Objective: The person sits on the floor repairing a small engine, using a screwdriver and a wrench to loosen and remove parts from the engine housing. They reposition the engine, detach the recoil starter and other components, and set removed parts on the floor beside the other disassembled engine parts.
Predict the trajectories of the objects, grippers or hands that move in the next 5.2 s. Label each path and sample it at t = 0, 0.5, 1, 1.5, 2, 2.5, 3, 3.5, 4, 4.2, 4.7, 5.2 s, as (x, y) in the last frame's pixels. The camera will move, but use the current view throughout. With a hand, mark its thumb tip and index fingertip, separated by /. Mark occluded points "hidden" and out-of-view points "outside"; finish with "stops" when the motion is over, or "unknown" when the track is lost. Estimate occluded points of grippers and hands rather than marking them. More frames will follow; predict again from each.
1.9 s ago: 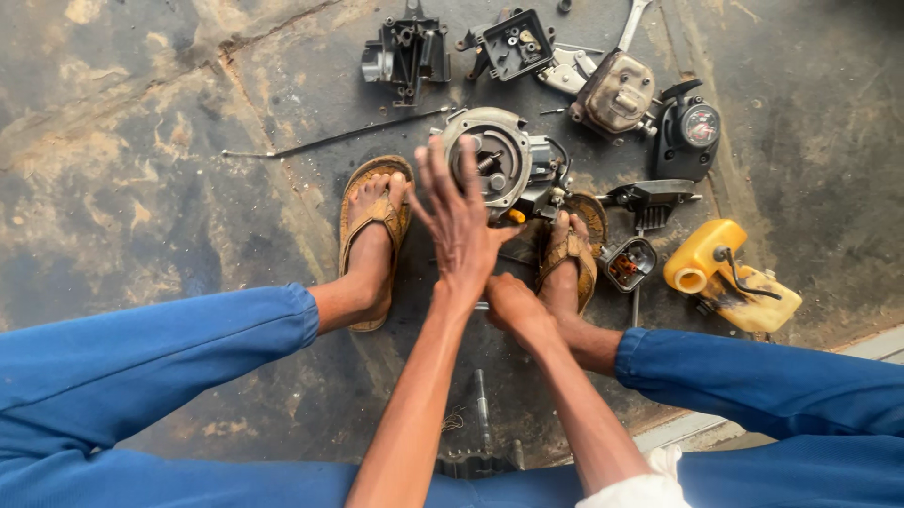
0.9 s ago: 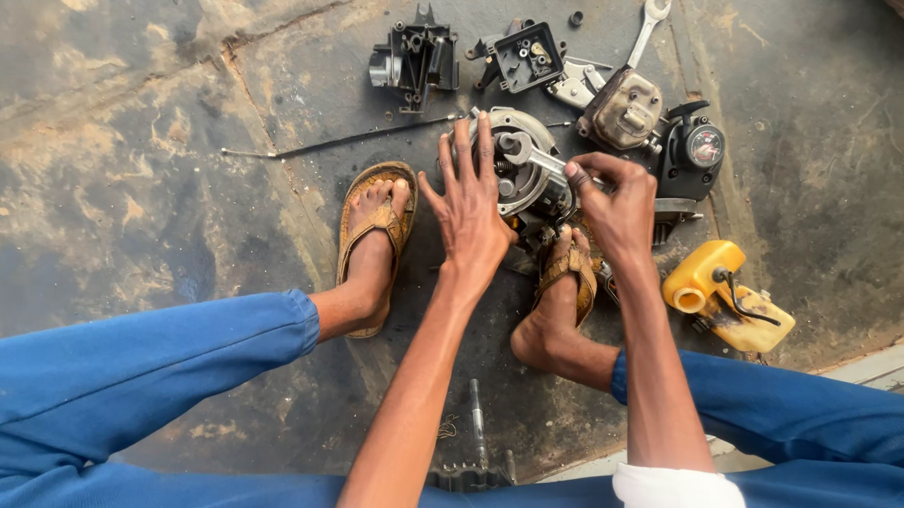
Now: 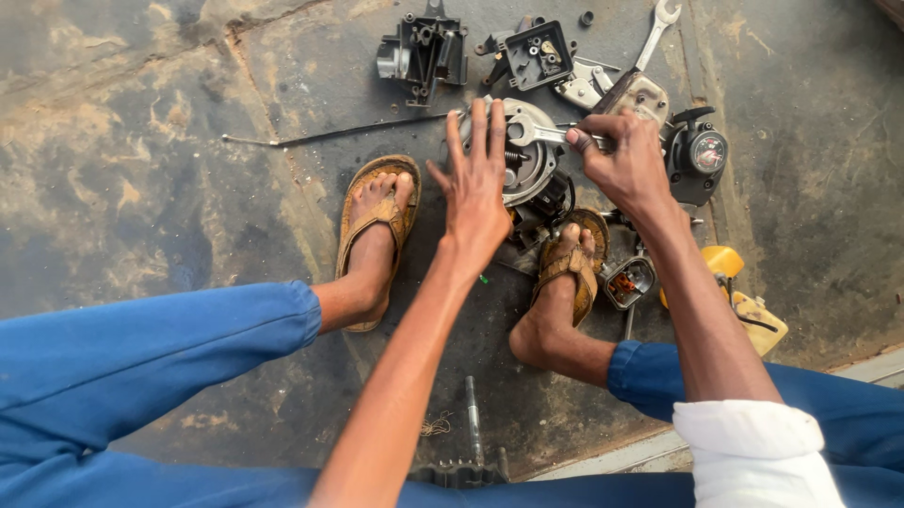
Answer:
silver open-end wrench: (568, 137) (575, 154) (574, 163) (575, 164) (578, 159) (594, 163) (610, 168) (597, 166) (574, 108) (604, 129) (593, 179) (566, 113)
small engine with round metal housing: (518, 167) (518, 175) (517, 180) (517, 181) (519, 182) (530, 192) (529, 188) stops
dark round clutch assembly with spring: (514, 157) (518, 160) (522, 165) (523, 166) (526, 167) (535, 175) stops
left hand: (480, 200)/(499, 102) (481, 205)/(518, 101) (472, 202)/(526, 110) (477, 204)/(528, 111) (477, 202)/(528, 112) (482, 198)/(559, 115) (474, 195)/(560, 123) (474, 196)/(559, 122) (474, 190)/(554, 123) (474, 191)/(556, 119) (477, 193)/(559, 118) (471, 196)/(552, 117)
right hand: (571, 137)/(586, 125) (567, 146)/(577, 155) (566, 153)/(577, 178) (571, 154)/(591, 181) (574, 154)/(595, 181) (701, 80)/(736, 92) (610, 160)/(632, 182) (591, 163)/(603, 169) (592, 115)/(582, 98) (600, 130)/(619, 120) (593, 178)/(594, 190) (597, 111)/(582, 106)

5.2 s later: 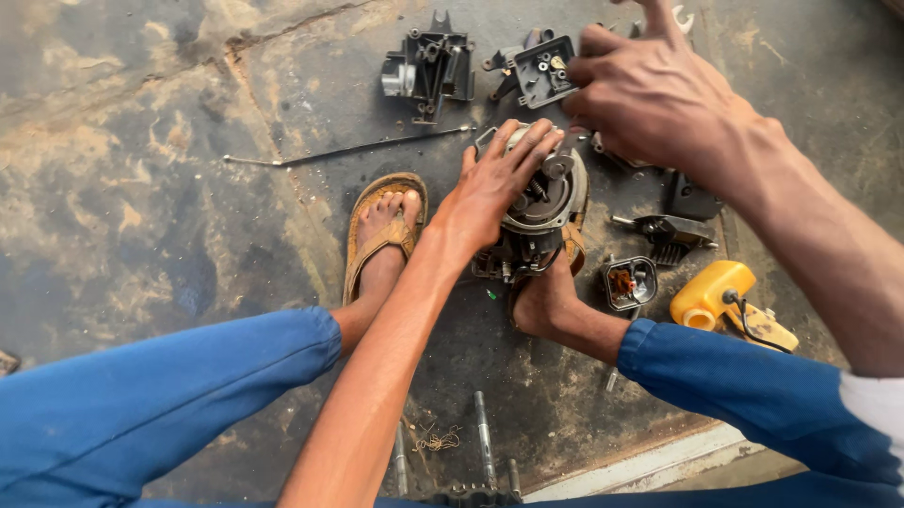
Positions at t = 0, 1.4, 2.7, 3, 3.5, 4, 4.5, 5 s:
silver open-end wrench: (576, 130) hidden hidden hidden hidden hidden hidden (600, 209)
small engine with round metal housing: (531, 202) (530, 202) (534, 202) (534, 203) (532, 203) (533, 201) (532, 206) (522, 179)
dark round clutch assembly with spring: (541, 189) (540, 185) (544, 185) (544, 186) (545, 185) (543, 183) (542, 185) (522, 168)
left hand: (478, 211)/(561, 133) (484, 201)/(549, 118) (488, 199)/(557, 118) (488, 200)/(556, 119) (486, 200)/(556, 119) (491, 202)/(556, 119) (482, 208)/(546, 127) (495, 189)/(529, 119)
right hand: (608, 129)/(593, 123) (555, 174)/(558, 165) (558, 181)/(566, 152) (557, 180)/(564, 150) (562, 173)/(575, 160) (558, 180)/(570, 152) (562, 176)/(561, 158) (500, 194)/(507, 176)

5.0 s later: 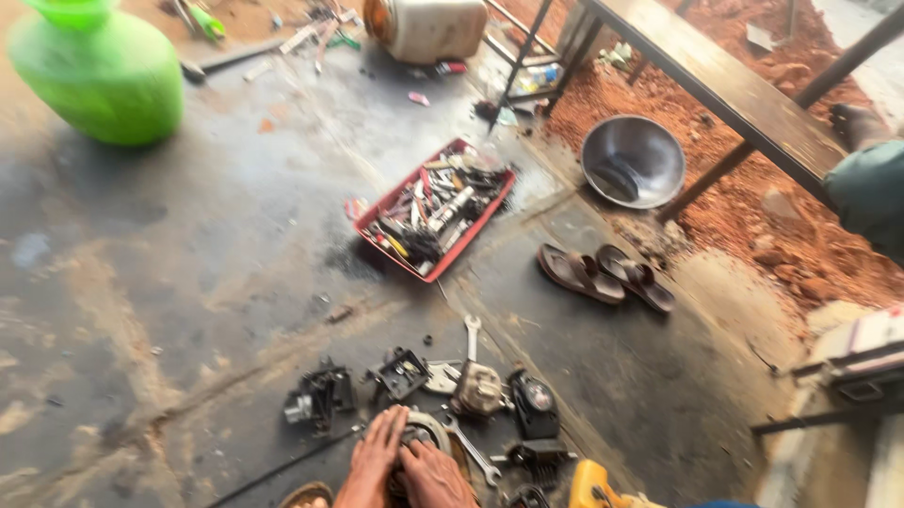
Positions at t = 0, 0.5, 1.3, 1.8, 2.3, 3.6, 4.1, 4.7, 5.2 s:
small engine with round metal housing: (417, 454) (429, 427) (420, 462) (419, 474) stops
left hand: (397, 473)/(407, 405) (414, 426)/(422, 379) (429, 471)/(421, 384) (385, 488)/(413, 403) (390, 487)/(413, 404) (390, 489)/(412, 405) (390, 503)/(410, 406) (392, 500)/(404, 405) (393, 491)/(407, 402)
right hand: (402, 476)/(404, 457) (405, 440)/(401, 421) (432, 456)/(423, 430) (410, 469)/(419, 458) (421, 480)/(420, 464) (413, 477)/(425, 456) (411, 486)/(411, 467) (412, 486)/(412, 462) (412, 478)/(415, 462)

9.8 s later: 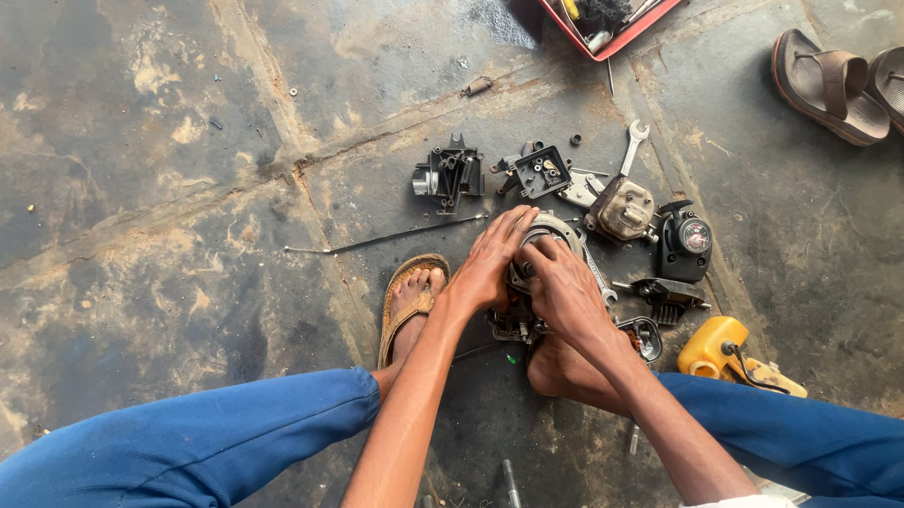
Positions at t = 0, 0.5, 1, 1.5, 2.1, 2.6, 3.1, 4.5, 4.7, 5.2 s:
right hand: (531, 282)/(527, 262) (528, 283)/(533, 260) (529, 278)/(534, 265) (555, 252)/(569, 236) (553, 251)/(552, 235) (552, 252)/(569, 236) (557, 252)/(562, 236) (556, 250)/(567, 242) (557, 254)/(563, 232) (554, 248)/(569, 235)

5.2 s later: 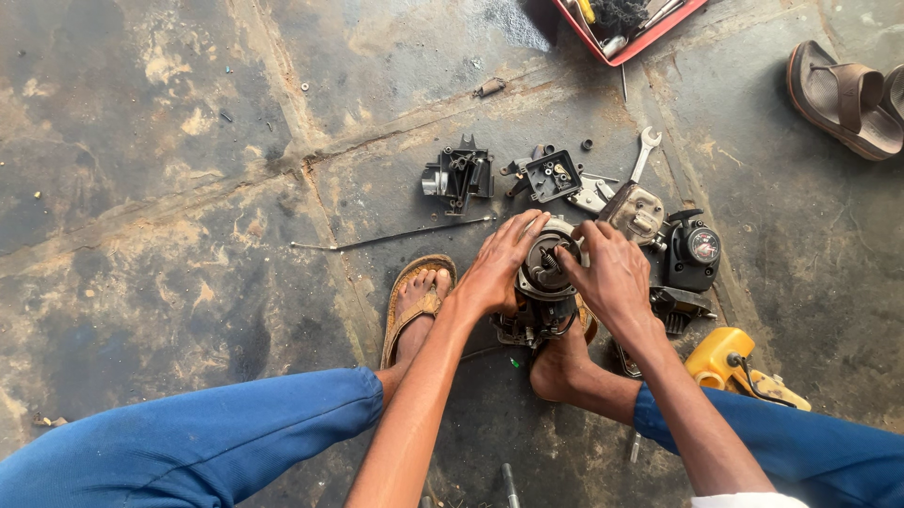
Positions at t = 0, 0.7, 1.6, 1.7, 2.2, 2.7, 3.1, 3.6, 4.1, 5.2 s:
small engine with round metal housing: (542, 279) (540, 283) (529, 254) (528, 252) (522, 251) (526, 252) (535, 268) (540, 277) (541, 281) (529, 289)
dark round clutch assembly with spring: (551, 261) (548, 265) (535, 256) (533, 256) (529, 255) (529, 255) (542, 259) (623, 228) (710, 199) (663, 183)
left hand: (513, 301)/(547, 211) (511, 294)/(545, 211) (517, 248)/(536, 201) (519, 244)/(537, 199) (521, 238)/(540, 193) (522, 242)/(539, 197) (518, 283)/(536, 210) (502, 299)/(538, 209) (504, 307)/(539, 213) (499, 325)/(523, 236)
right hand: (562, 252)/(577, 240) (562, 281)/(554, 232) (552, 275)/(525, 226) (548, 266)/(524, 225) (534, 258)/(519, 225) (539, 255)/(525, 225) (556, 289)/(540, 221) (622, 274)/(602, 197) (713, 245)/(691, 153) (647, 203)/(670, 159)

